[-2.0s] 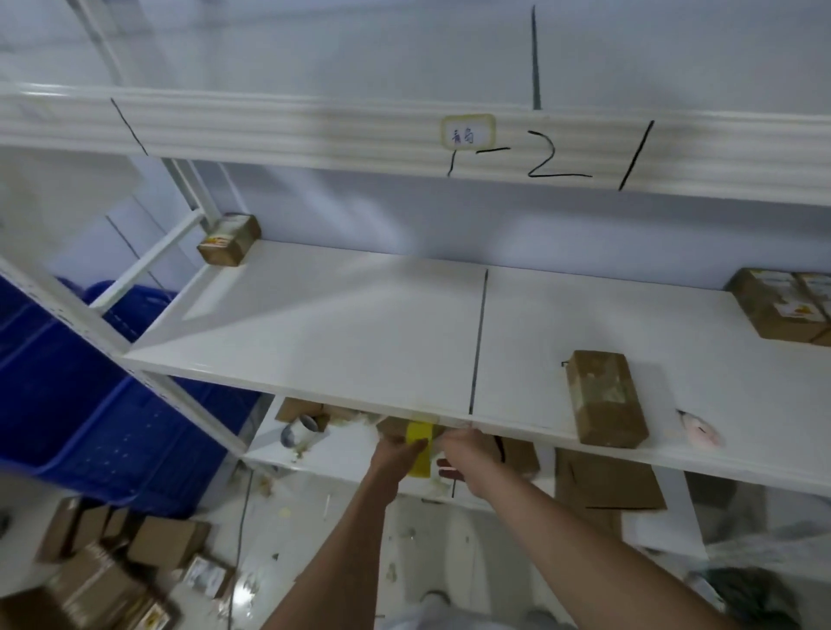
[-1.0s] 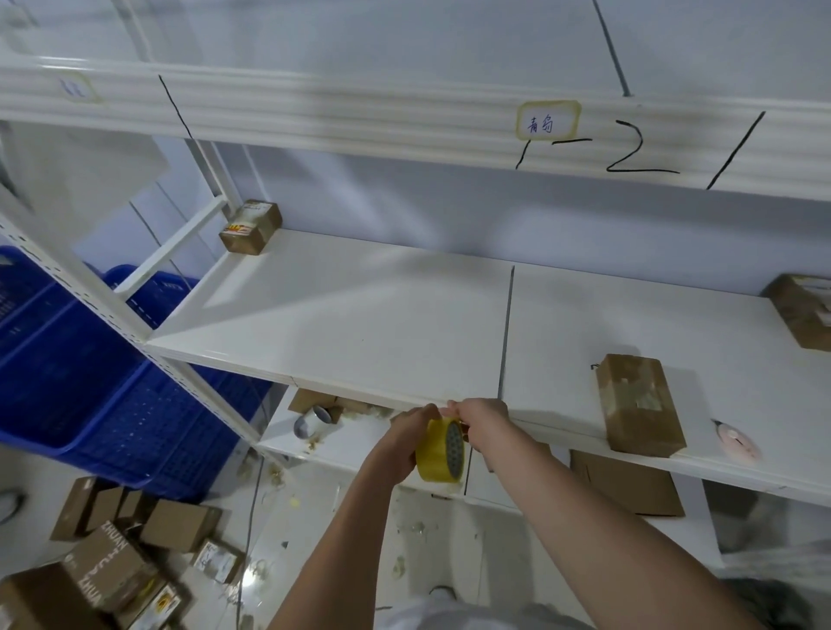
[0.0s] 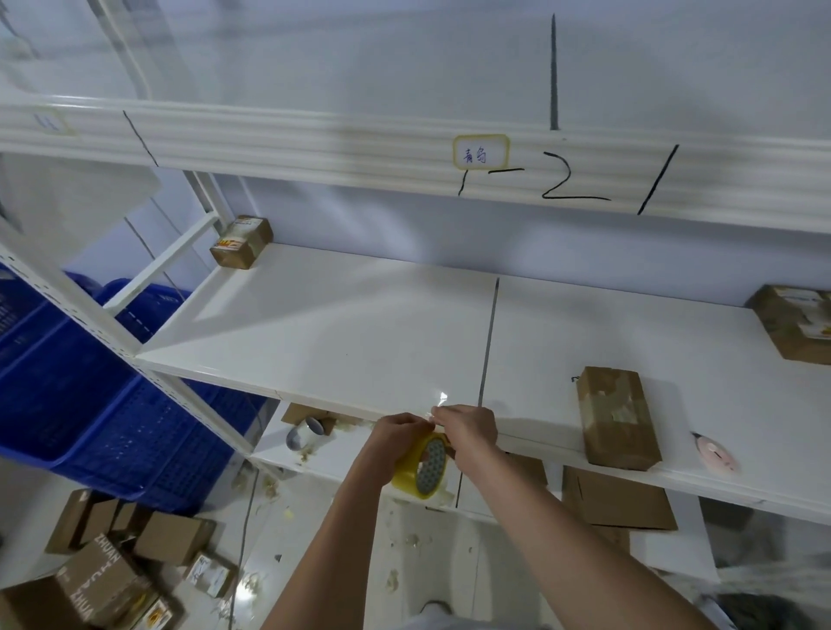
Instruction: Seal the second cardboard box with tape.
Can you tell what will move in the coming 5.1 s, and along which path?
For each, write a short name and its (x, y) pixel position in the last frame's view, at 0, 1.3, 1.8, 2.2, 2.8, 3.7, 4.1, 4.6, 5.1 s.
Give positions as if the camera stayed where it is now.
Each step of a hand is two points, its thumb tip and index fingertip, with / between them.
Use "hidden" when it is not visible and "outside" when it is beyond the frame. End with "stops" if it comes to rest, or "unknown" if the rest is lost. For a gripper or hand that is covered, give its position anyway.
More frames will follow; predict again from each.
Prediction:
yellow tape roll: (421, 465) (589, 420) (576, 407) (542, 416) (543, 414) (549, 416) (548, 416) (550, 415) (545, 410)
left hand: (429, 425)/(431, 431) (627, 392)/(602, 391) (596, 380)/(576, 384) (589, 394)/(550, 394) (587, 397)/(554, 393) (589, 400)/(551, 389) (590, 403)/(553, 388) (593, 404)/(556, 391) (569, 388)/(543, 395)
right hand: (432, 412)/(433, 413) (653, 387)/(649, 392) (652, 394)/(653, 396) (655, 402)/(665, 412) (656, 409)/(664, 420) (665, 406)/(657, 404) (632, 405)/(628, 409) (605, 400)/(617, 397) (585, 398)/(652, 403)

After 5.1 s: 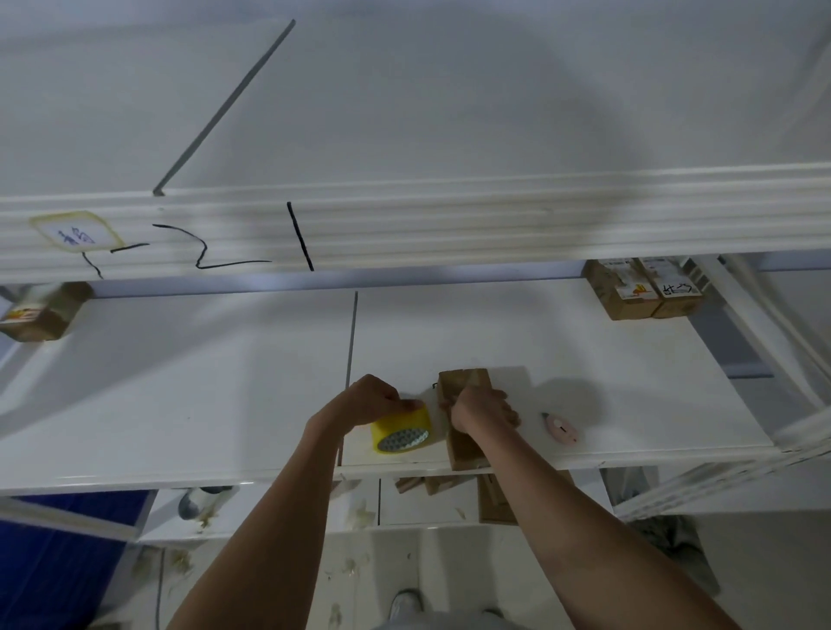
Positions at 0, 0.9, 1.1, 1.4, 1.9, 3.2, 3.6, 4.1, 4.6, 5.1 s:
yellow tape roll: (401, 430) (395, 432) (390, 433) (396, 434) (401, 414) (435, 407) (424, 412) (422, 405) stops
brown cardboard box with shipping label: (467, 418) (467, 418) (467, 418) (467, 419) (466, 411) (486, 413) (479, 414) (478, 412) (475, 411) (470, 412)
left hand: (420, 401)/(399, 414) (424, 406)/(396, 409) (424, 409)/(393, 409) (431, 412)/(401, 405) (430, 380)/(400, 394) (459, 370)/(436, 379) (456, 385)/(429, 388) (462, 384)/(432, 375) (461, 386)/(431, 370) (456, 383)/(429, 378)
right hand: (443, 404)/(506, 393) (438, 418)/(488, 400) (438, 416)/(489, 401) (443, 413)/(485, 404) (448, 387)/(471, 389) (494, 401)/(498, 379) (494, 408)/(495, 397) (494, 404)/(483, 400) (497, 402)/(482, 398) (449, 396)/(487, 379)

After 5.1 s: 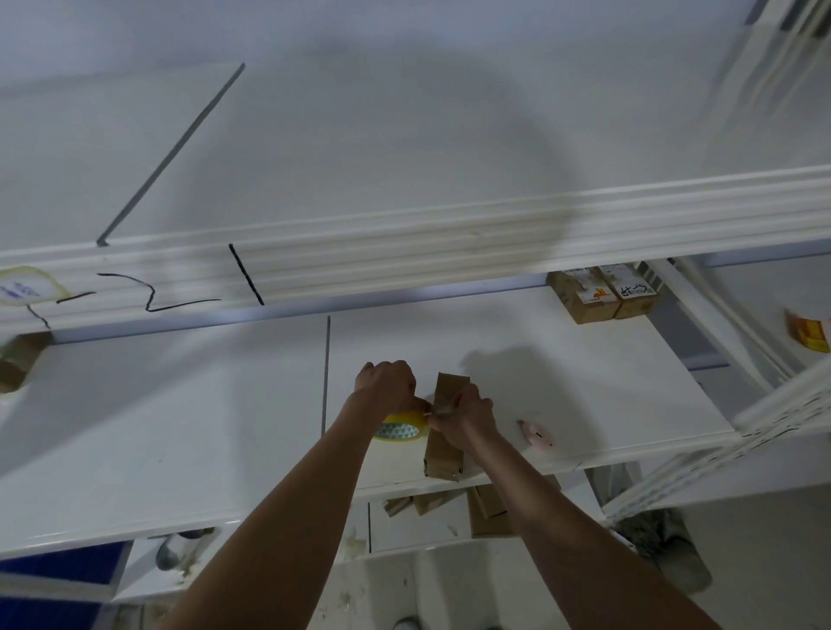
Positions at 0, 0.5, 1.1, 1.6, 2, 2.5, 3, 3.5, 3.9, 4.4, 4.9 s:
yellow tape roll: (400, 425) (405, 429) (375, 433) (383, 440) (393, 436) (388, 435) (354, 433) (370, 436) (373, 436) (373, 438) (389, 428)
left hand: (431, 399)/(405, 396) (416, 412)/(389, 419) (411, 414)/(379, 417) (425, 420)/(390, 415) (426, 420)/(397, 397) (414, 408)/(381, 422) (399, 419)/(359, 417) (403, 414)/(373, 420) (408, 406)/(375, 420) (415, 418)/(382, 424) (412, 397)/(392, 411)
right hand: (424, 413)/(461, 392) (433, 415)/(452, 404) (437, 411)/(451, 397) (441, 419)/(452, 409) (442, 411)/(465, 394) (431, 422)/(454, 403) (443, 413)/(451, 405) (452, 412)/(460, 403) (451, 407)/(447, 403) (445, 400)/(439, 416) (426, 417)/(442, 412)

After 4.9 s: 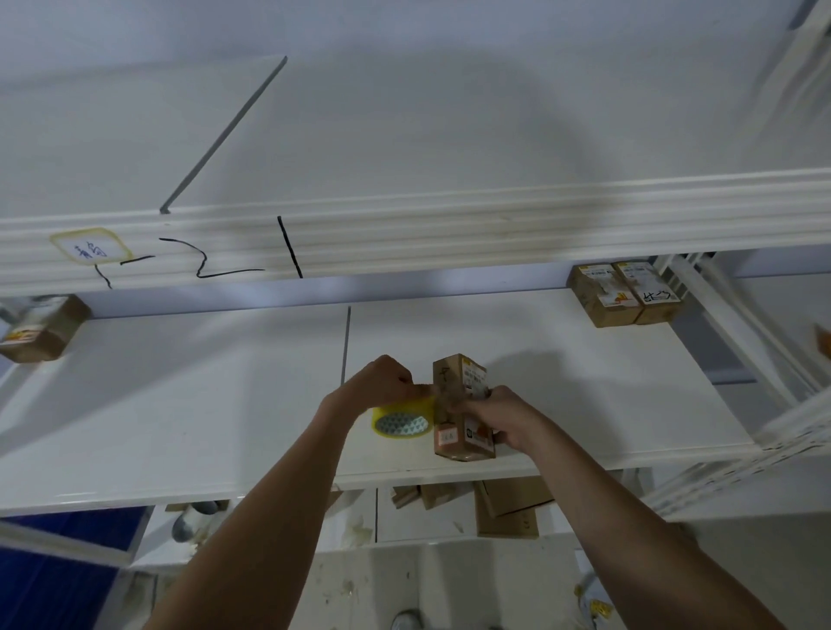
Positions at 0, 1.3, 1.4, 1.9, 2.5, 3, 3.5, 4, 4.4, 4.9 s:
yellow tape roll: (404, 416) (398, 418) (396, 420) (413, 412) (378, 420) (389, 412) (393, 407) (399, 414) (395, 409) (390, 417)
left hand: (428, 387)/(407, 400) (435, 398)/(406, 403) (434, 402)/(404, 405) (429, 390)/(404, 400) (419, 394)/(386, 401) (430, 390)/(398, 396) (423, 385)/(398, 393) (422, 391)/(403, 398) (425, 387)/(404, 395) (422, 398)/(396, 401)
right hand: (441, 407)/(456, 404) (457, 400)/(447, 406) (455, 407)/(448, 415) (453, 402)/(466, 406) (456, 402)/(461, 404) (460, 385)/(451, 401) (439, 392)/(445, 390) (443, 390)/(445, 385) (435, 381)/(449, 387) (439, 390)/(464, 376)

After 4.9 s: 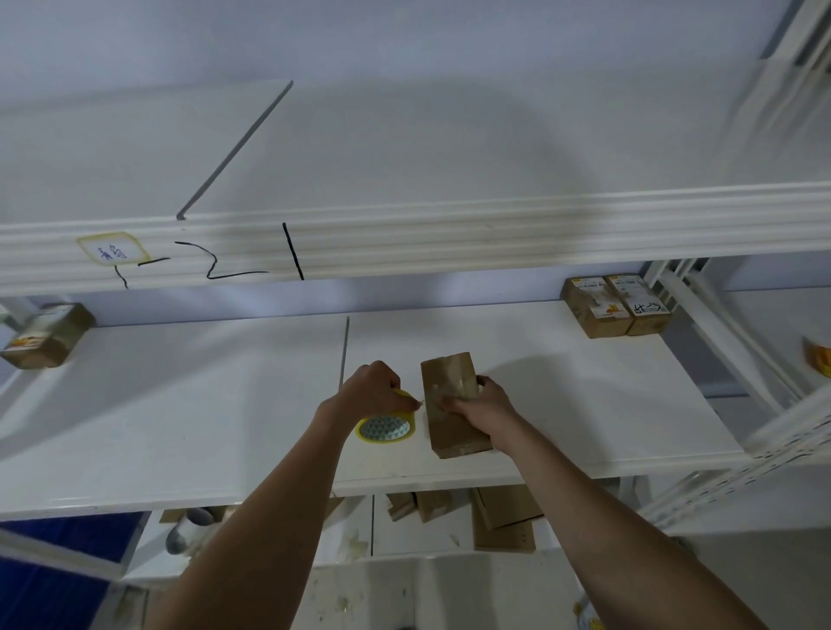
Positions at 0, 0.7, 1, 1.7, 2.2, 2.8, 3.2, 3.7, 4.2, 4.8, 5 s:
yellow tape roll: (386, 422) (397, 419) (397, 418) (398, 422) (394, 416) (393, 389) (404, 383) (404, 381) (384, 388) (407, 385) (401, 387)
brown cardboard box with shipping label: (456, 404) (462, 400) (466, 402) (459, 397) (455, 393) (453, 375) (463, 366) (466, 368) (468, 370) (460, 362) (458, 368)
left hand: (418, 404)/(392, 407) (421, 395)/(396, 403) (416, 399)/(397, 405) (427, 398)/(403, 404) (423, 389)/(400, 397) (428, 370)/(401, 373) (417, 364)/(405, 369) (422, 360)/(397, 369) (419, 368)/(387, 371) (440, 358)/(400, 369) (439, 362)/(401, 373)
right hand: (434, 396)/(459, 383) (439, 390)/(462, 380) (443, 394)/(466, 382) (446, 391)/(448, 390) (472, 354)/(453, 388) (426, 371)/(448, 370) (448, 362)/(465, 361) (456, 366)/(476, 358) (456, 372)/(476, 358) (462, 357)/(455, 360) (459, 360)/(451, 365)

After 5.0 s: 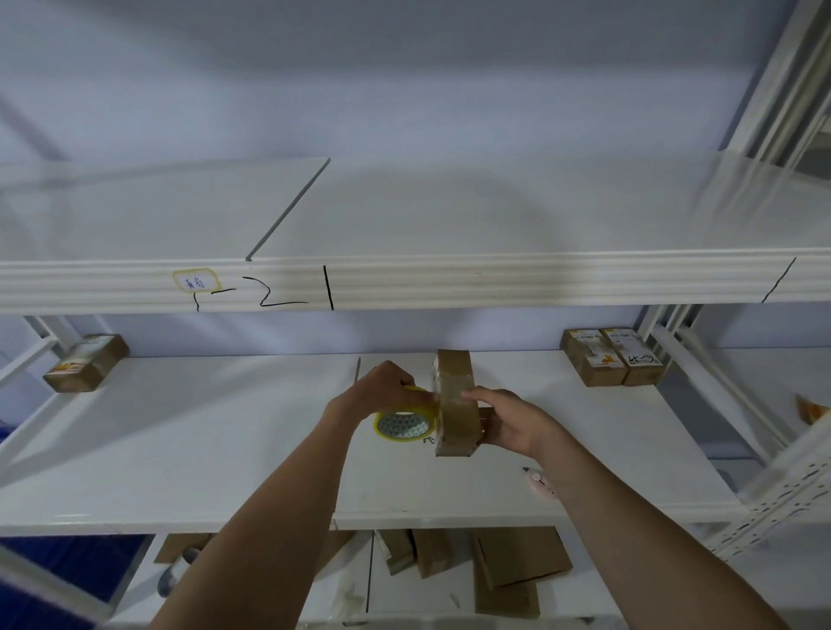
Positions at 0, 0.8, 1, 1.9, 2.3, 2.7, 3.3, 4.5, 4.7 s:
yellow tape roll: (405, 418) (413, 428) (410, 424) (393, 420) (390, 417) (396, 419) (378, 418) (402, 421) (410, 425)
left hand: (440, 395)/(405, 406) (427, 399)/(401, 410) (425, 402)/(403, 411) (430, 398)/(396, 404) (432, 401)/(399, 404) (411, 398)/(389, 409) (414, 399)/(381, 405) (432, 405)/(410, 409) (425, 400)/(411, 413)
right hand: (458, 395)/(452, 400) (445, 412)/(453, 406) (445, 411)/(453, 403) (455, 395)/(451, 388) (437, 401)/(448, 395) (452, 407)/(455, 400) (459, 401)/(462, 387) (435, 397)/(442, 411) (445, 405)/(451, 413)

